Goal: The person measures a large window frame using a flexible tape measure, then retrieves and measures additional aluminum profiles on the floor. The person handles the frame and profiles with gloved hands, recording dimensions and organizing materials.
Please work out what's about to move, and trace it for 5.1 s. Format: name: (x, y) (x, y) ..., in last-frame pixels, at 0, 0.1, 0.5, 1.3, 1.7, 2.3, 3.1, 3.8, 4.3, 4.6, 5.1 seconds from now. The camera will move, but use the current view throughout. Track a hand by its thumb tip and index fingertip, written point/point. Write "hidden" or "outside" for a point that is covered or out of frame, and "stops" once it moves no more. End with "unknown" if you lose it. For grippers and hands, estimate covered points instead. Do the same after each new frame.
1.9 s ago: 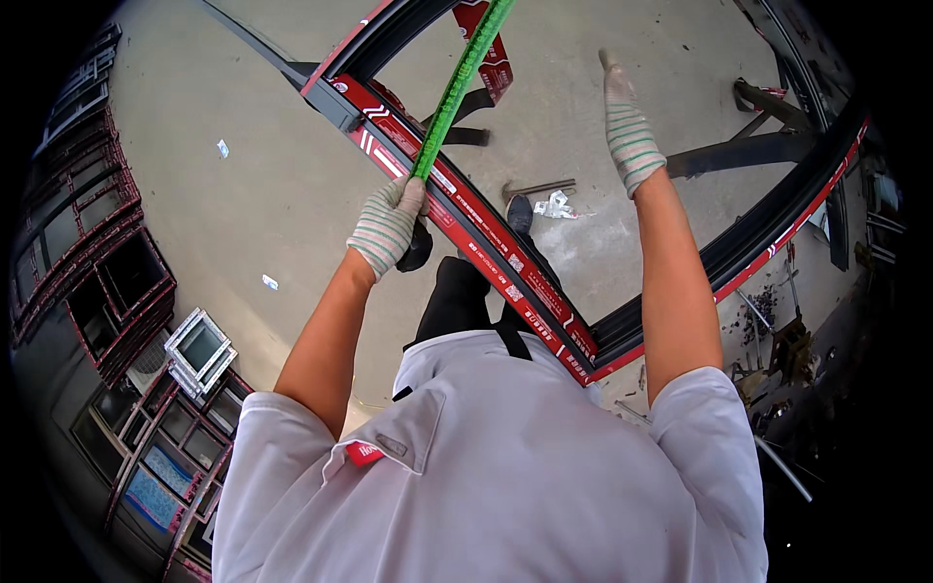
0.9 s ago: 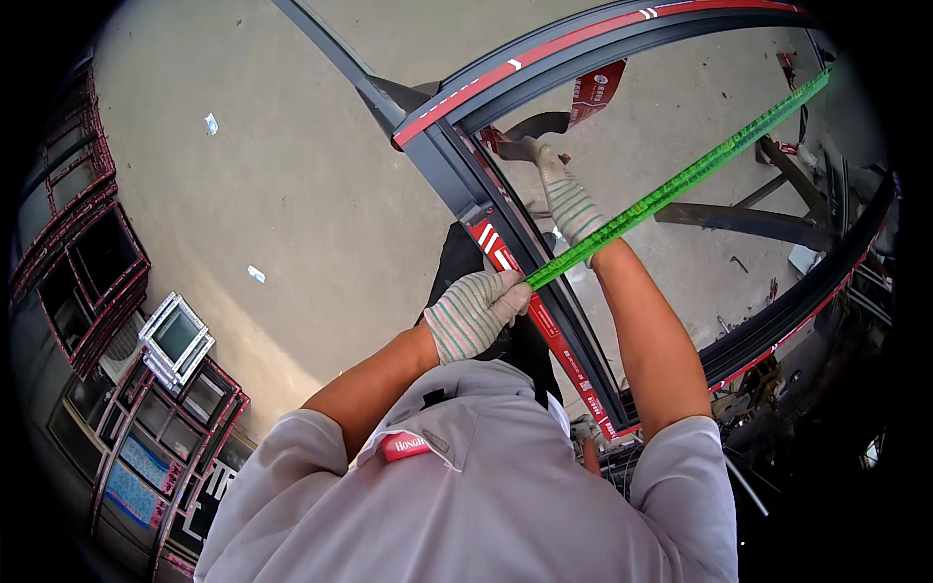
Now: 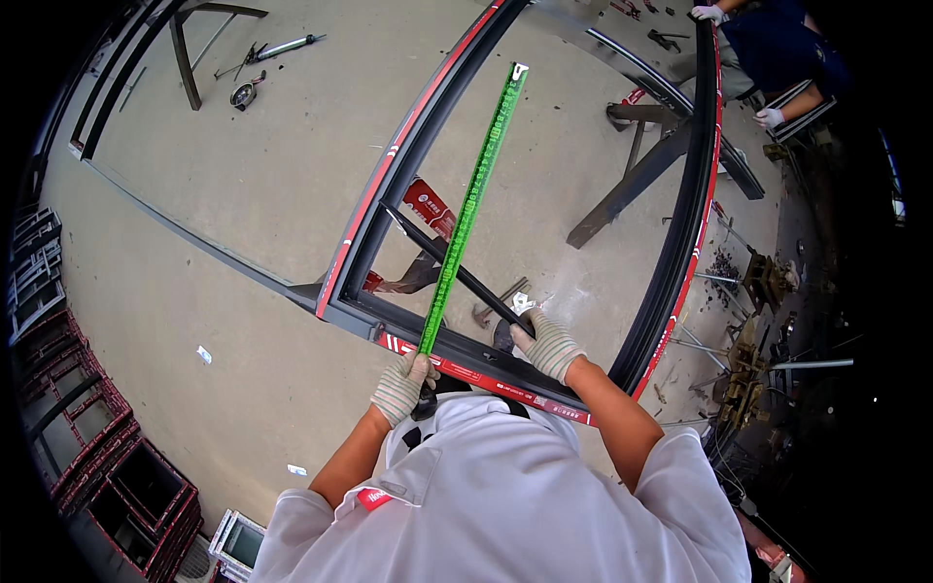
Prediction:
green tape measure with black case: (424, 401) (416, 403) (401, 387) (400, 376) (396, 368) (394, 372) (404, 387) (400, 390) (399, 387) (400, 392) (420, 407)
short aluminum crossbar with red film: (461, 274) (457, 274) (478, 302) (491, 303) (492, 306) (493, 308) (536, 233) (553, 238) (532, 256) (528, 243) (536, 232)
left hand: (424, 356)/(431, 373) (414, 353)/(422, 370) (403, 343)/(408, 360) (402, 330)/(405, 348) (397, 328)/(402, 344) (397, 329)/(401, 346) (396, 338)/(403, 356) (387, 340)/(395, 357) (386, 339)/(393, 354) (386, 344)/(394, 359) (409, 359)/(417, 377)
right hand: (515, 329)/(525, 328) (520, 335)/(530, 323) (551, 368)/(560, 363) (565, 378)/(578, 375) (568, 383)/(582, 379) (568, 382)/(581, 377) (605, 327)/(618, 322) (608, 290)/(620, 276) (583, 315)/(597, 301) (585, 299)/(599, 286) (589, 293)/(608, 269)

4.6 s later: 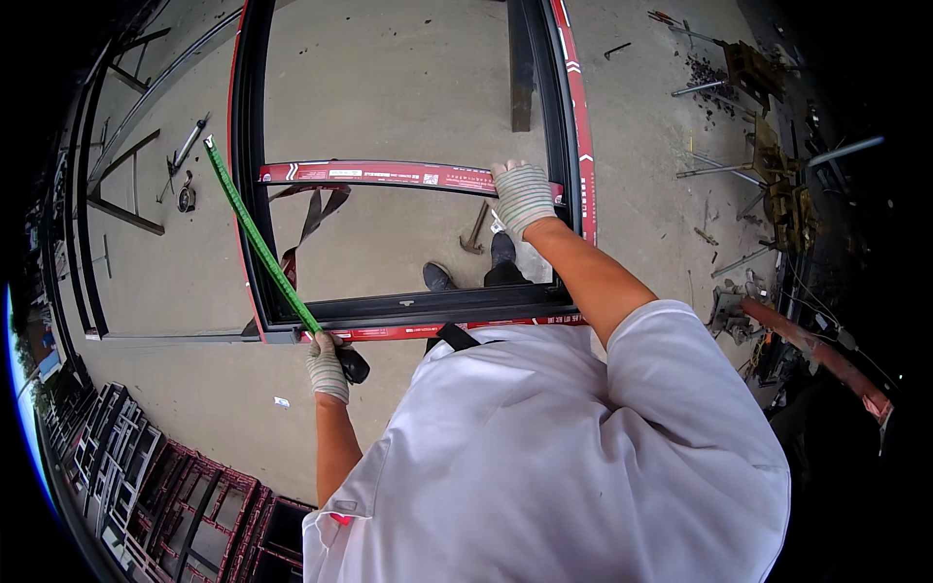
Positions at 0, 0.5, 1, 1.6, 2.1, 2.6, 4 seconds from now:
green tape measure with black case: (351, 364) (368, 372) (405, 269) (503, 404) (551, 390) (559, 358) (559, 348)
short aluminum crossbar with red film: (411, 175) (412, 161) (417, 143) stops
left hand: (321, 331)/(334, 340) (340, 336)/(356, 348) (391, 211)/(405, 232) (443, 107)/(461, 127) (542, 157)/(555, 178) (560, 181)/(567, 183) (546, 234)/(544, 243)
right hand: (493, 196)/(500, 176) (489, 190)/(496, 154) (411, 253)/(436, 215) (506, 379)/(509, 366) (547, 377)/(547, 373) (558, 353)/(559, 349) (559, 348)/(559, 350)

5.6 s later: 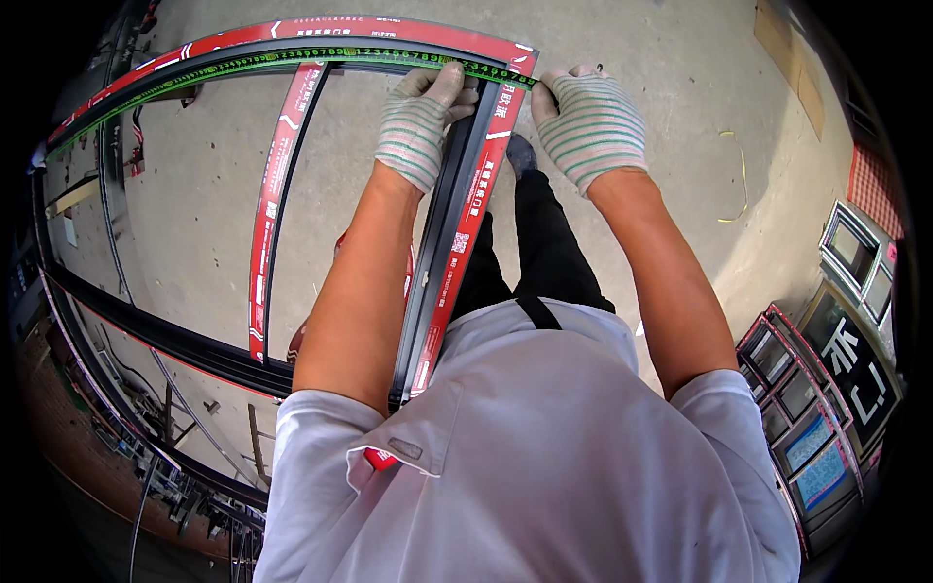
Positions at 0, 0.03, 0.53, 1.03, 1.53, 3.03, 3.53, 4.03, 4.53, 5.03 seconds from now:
green tape measure with black case: (545, 90) (545, 91) (548, 90) (560, 100) (608, 112) (676, 161) (674, 123) (626, 78) (630, 91) (652, 125)
left hand: (455, 70)/(462, 76) (456, 69)/(462, 75) (460, 67)/(467, 76) (461, 66)/(466, 76) (461, 66)/(465, 76) (476, 63)/(485, 80) (475, 62)/(481, 77) (464, 62)/(473, 76) (464, 65)/(472, 86) (468, 69)/(472, 81)
right hand: (549, 90)/(555, 89) (549, 89)/(556, 88) (548, 89)/(559, 88) (552, 99)/(557, 87) (595, 115)/(590, 105) (648, 135)/(602, 119) (665, 74)/(600, 117) (624, 137)/(569, 93) (593, 125)/(554, 104) (598, 143)/(565, 111)

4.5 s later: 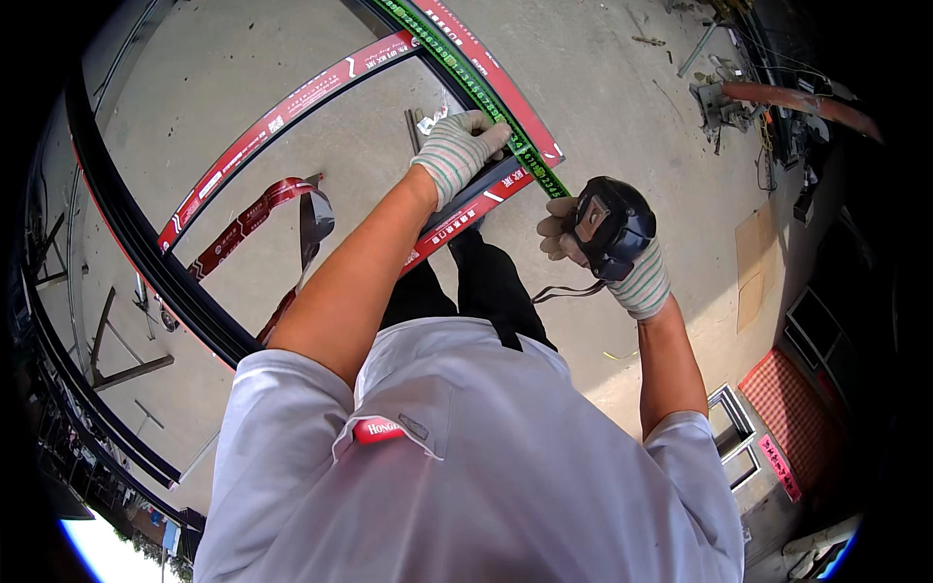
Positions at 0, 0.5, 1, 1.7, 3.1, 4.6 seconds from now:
green tape measure with black case: (611, 227) (610, 258) (585, 276) (565, 290) (557, 288) (549, 275)
left hand: (509, 129)/(500, 146) (509, 134)/(503, 143) (509, 135)/(500, 149) (506, 136)/(499, 150) (502, 135)/(499, 146) (493, 152)/(494, 153)
right hand: (575, 237)/(558, 206) (570, 250)/(560, 215) (551, 283)/(555, 219) (536, 278)/(537, 234) (537, 277)/(533, 244) (530, 270)/(529, 235)

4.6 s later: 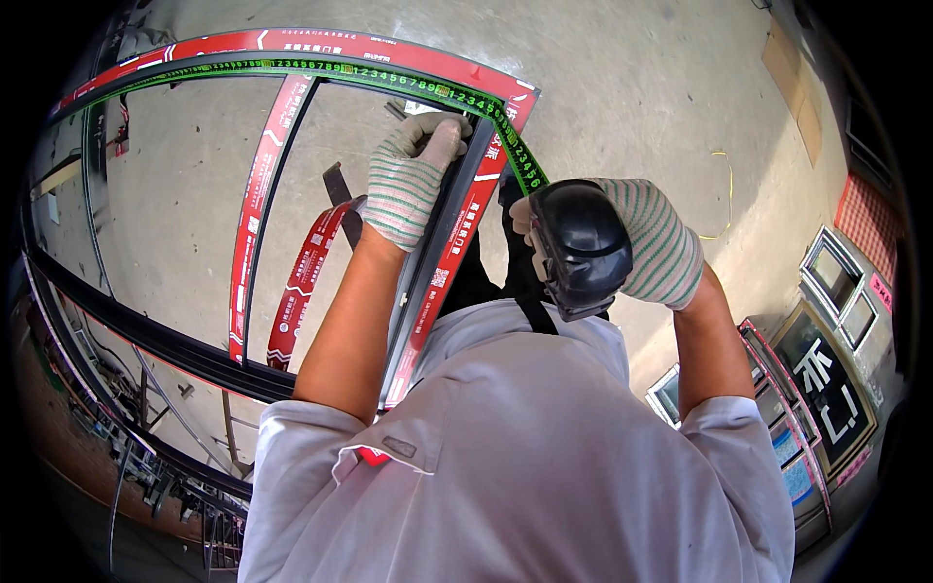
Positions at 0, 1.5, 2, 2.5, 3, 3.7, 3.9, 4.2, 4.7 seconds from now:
green tape measure with black case: (579, 248) (572, 214) (557, 206) (554, 205) (561, 233) (574, 212) (571, 228) (561, 238) (547, 225)
left hand: (455, 128)/(460, 125) (484, 164)/(478, 138) (487, 156)/(516, 159) (504, 143)/(521, 150) (504, 140)/(524, 147) (519, 138)/(535, 137) (512, 147)/(527, 145) (498, 158)/(519, 159) (485, 148)/(502, 145)
right hand: (554, 253)/(535, 212) (558, 231)/(531, 205) (557, 226)/(533, 209) (557, 234)/(530, 205) (605, 261)/(541, 217) (564, 216)/(564, 147) (550, 232)/(568, 180) (539, 255)/(555, 194) (534, 210)/(535, 190)

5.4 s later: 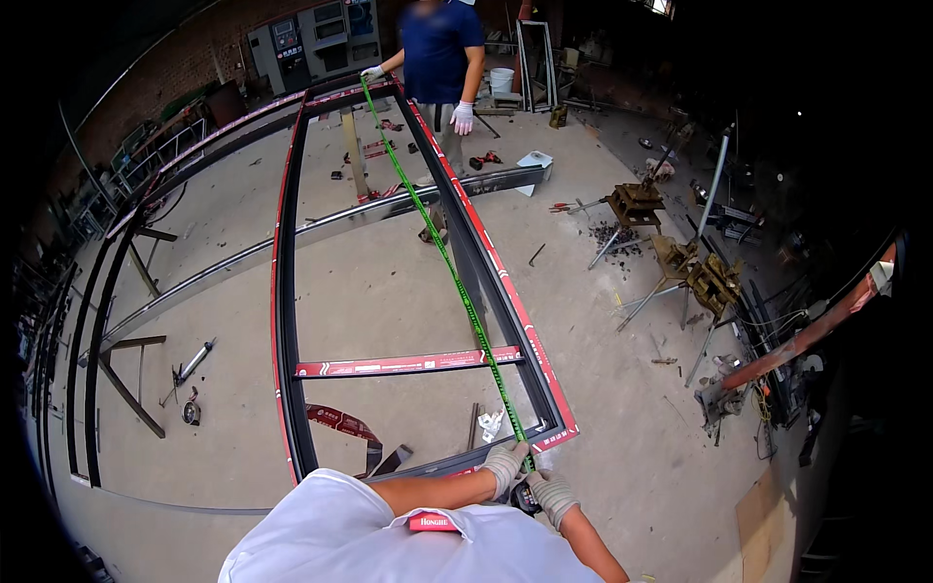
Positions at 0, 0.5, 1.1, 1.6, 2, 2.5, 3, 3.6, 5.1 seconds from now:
green tape measure with black case: (526, 496) (525, 492) (526, 497) (523, 501) (522, 501) (522, 501) (522, 500) (524, 502) (557, 527)
left hand: (526, 445)/(529, 452) (523, 444)/(527, 453) (524, 448)/(527, 456) (523, 450)/(527, 459) (525, 451)/(528, 459) (523, 450)/(526, 460) (523, 449)/(527, 458) (527, 450)/(530, 458) (525, 380)/(528, 389)
right hand: (529, 474)/(525, 478) (526, 473)/(525, 477) (526, 475)/(523, 480) (526, 478)/(522, 483) (525, 478)/(522, 485) (526, 479)/(521, 484) (524, 474)/(521, 482) (526, 480)/(523, 485) (560, 500)/(552, 512)

